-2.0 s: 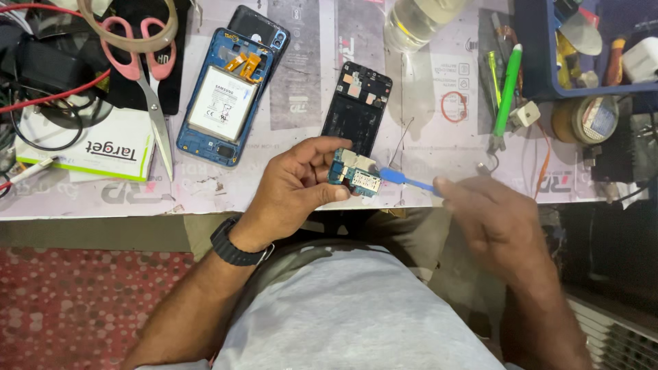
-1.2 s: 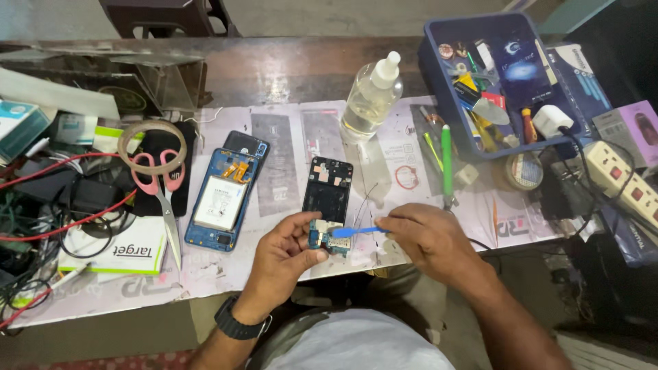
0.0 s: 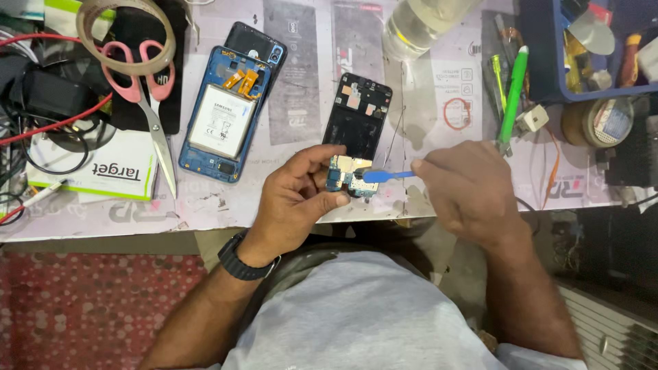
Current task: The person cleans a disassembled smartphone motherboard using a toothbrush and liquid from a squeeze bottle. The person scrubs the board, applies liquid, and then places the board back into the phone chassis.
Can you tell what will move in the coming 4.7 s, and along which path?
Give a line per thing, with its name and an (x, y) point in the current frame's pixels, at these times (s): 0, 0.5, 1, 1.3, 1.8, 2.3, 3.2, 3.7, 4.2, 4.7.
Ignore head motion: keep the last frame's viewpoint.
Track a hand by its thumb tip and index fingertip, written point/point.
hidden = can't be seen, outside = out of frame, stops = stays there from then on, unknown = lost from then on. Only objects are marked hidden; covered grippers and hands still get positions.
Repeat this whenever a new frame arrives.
blue toothbrush: (411, 174) (400, 170) (388, 166) (384, 176) (424, 186) (421, 189) (402, 197) (398, 198) (399, 203) (401, 196)
right hand: (428, 182)/(416, 168) (419, 177)/(405, 160) (405, 176)/(394, 167) (409, 176)/(394, 165) (449, 192)/(435, 178) (449, 195)/(436, 179) (424, 204)/(413, 188) (424, 201)/(409, 186) (423, 206)/(410, 195) (422, 207)/(409, 192)

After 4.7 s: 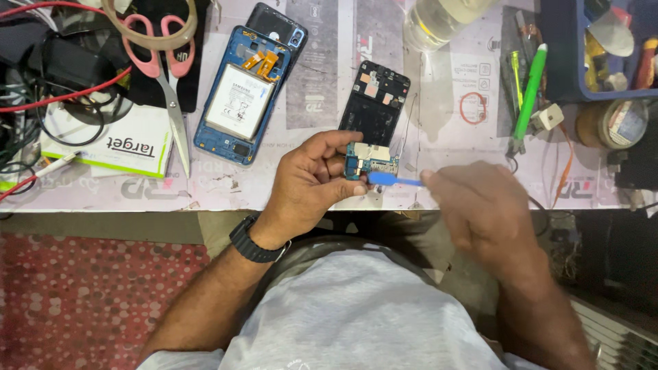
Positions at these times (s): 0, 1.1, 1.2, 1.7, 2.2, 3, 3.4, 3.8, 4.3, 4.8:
blue toothbrush: (419, 183) (424, 183) (429, 184) (414, 184) (436, 181) (431, 168) (424, 169) (414, 166) (398, 155) (400, 155)
right hand: (440, 195)/(428, 179) (449, 196)/(436, 180) (451, 195)/(439, 176) (436, 190)/(425, 176) (458, 187)/(444, 171) (459, 181)/(446, 161) (444, 178)/(433, 161) (431, 179)/(421, 163) (421, 164)/(407, 147) (428, 163)/(412, 148)

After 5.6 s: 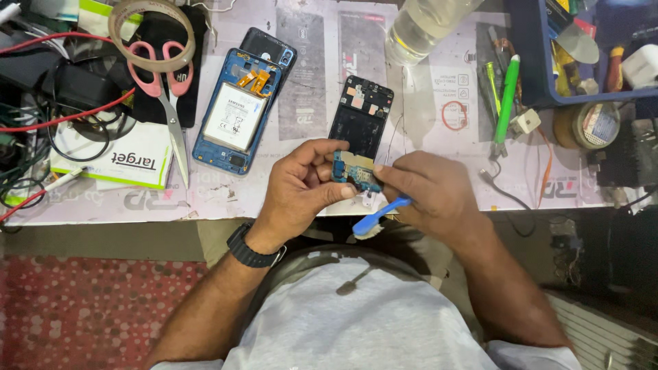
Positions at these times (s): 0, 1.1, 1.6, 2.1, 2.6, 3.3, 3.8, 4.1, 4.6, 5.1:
smartphone motherboard: (356, 172) (369, 149) (361, 136) (358, 119) (363, 112) (363, 112) (365, 111) (366, 111) (366, 113) (359, 108)
blue toothbrush: (398, 203) (449, 142) (461, 144) (438, 158) stops
clear plastic bottle: (425, 26) (425, 26) (425, 26) (425, 26) (444, 15) (460, 153) (436, 145) (432, 141) (481, 112) (488, 22)
white pump cap with tube: hidden outside outside outside outside (499, 89) (432, 117) (429, 112) (531, 44) outside
left hand: (350, 190)/(346, 147) (352, 176)/(360, 121) (348, 164)/(360, 114) (348, 145)/(355, 94) (350, 138)/(360, 89) (346, 140)/(353, 92) (350, 139)/(356, 88) (351, 142)/(355, 89) (351, 143)/(356, 92) (343, 136)/(348, 89)
right hand: (383, 190)/(381, 167) (399, 151)/(398, 150) (445, 146)/(441, 137) (436, 140)/(452, 123) (417, 26)/outside (442, 174)/(526, 45) (413, 164)/(428, 92) (408, 156)/(425, 85) (451, 102)/(554, 1) (481, 22)/outside

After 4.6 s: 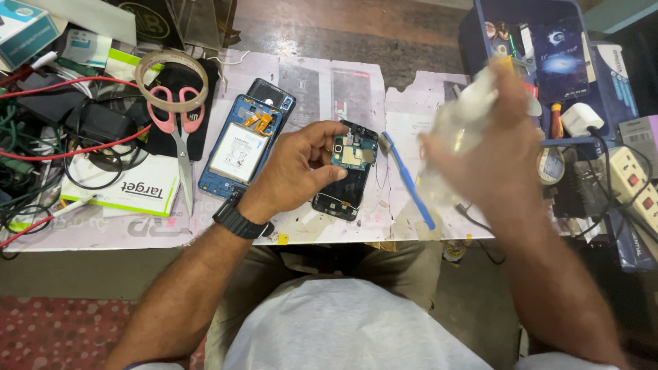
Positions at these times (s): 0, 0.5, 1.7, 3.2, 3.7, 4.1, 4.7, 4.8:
smartphone motherboard: (355, 152) (348, 148) (340, 151) stops
clear plastic bottle: (449, 149) (447, 83) (447, 253) (421, 279) (415, 248) (478, 211) (400, 208) (401, 208)
white pump cap with tube: (479, 95) (492, 52) (491, 188) (426, 217) (424, 191) (555, 172) (429, 185) (427, 176)
left hand: (343, 174)/(347, 132) (337, 169)/(340, 130) (394, 193)/(400, 152) (422, 202)/(428, 200) (414, 148)/(411, 152) (296, 140)/(327, 144) (407, 236)/(377, 147) (405, 239)/(371, 147)
right hand: (425, 138)/(489, 66) (442, 83)/(514, 32) (482, 271)/(442, 141) (453, 281)/(384, 212) (431, 267)/(414, 129) (491, 224)/(558, 89) (396, 246)/(429, 123) (408, 245)/(434, 121)

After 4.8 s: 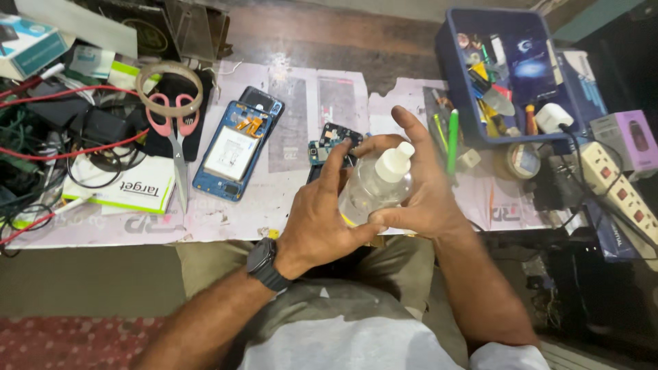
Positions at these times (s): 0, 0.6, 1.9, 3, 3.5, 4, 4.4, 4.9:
clear plastic bottle: (371, 191) (382, 196) (392, 200) (391, 200) (394, 200) (403, 199) stops
white pump cap with tube: (395, 162) (423, 178) (422, 188) (414, 190) (418, 189) (498, 174) (582, 154) outside
left hand: (380, 224)/(343, 138) (386, 228)/(368, 149) (383, 232)/(396, 163) (402, 231)/(399, 173) (402, 229)/(399, 176) (405, 231)/(403, 178) stops
right hand: (377, 224)/(398, 112) (411, 200)/(420, 159) (428, 219)/(421, 157) (412, 210)/(418, 177) (418, 208)/(425, 180) (509, 196)/(476, 165) (591, 176)/(557, 143) (646, 173)/(625, 141)

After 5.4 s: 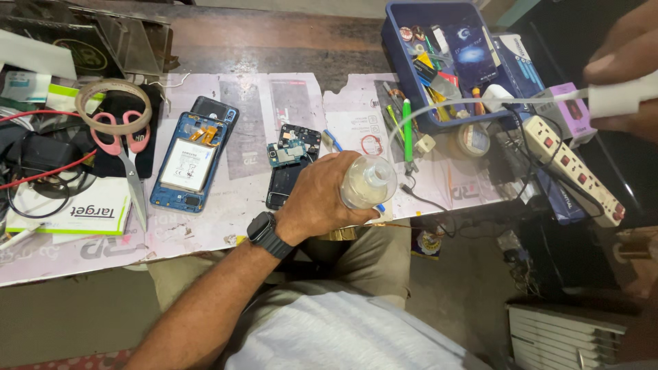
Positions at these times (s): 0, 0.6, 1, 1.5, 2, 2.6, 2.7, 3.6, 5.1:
white pump cap with tube: (617, 99) (569, 142) (577, 207) (554, 265) (536, 274) (375, 176) stops
right hand: (578, 120)/(561, 93) (548, 164)/(527, 134) (558, 223)/(530, 203) (560, 285)/(539, 248) (539, 287)/(521, 246) (392, 190)/(362, 166) (394, 187)/(364, 165) (385, 189)/(362, 163) (390, 191)/(367, 165)

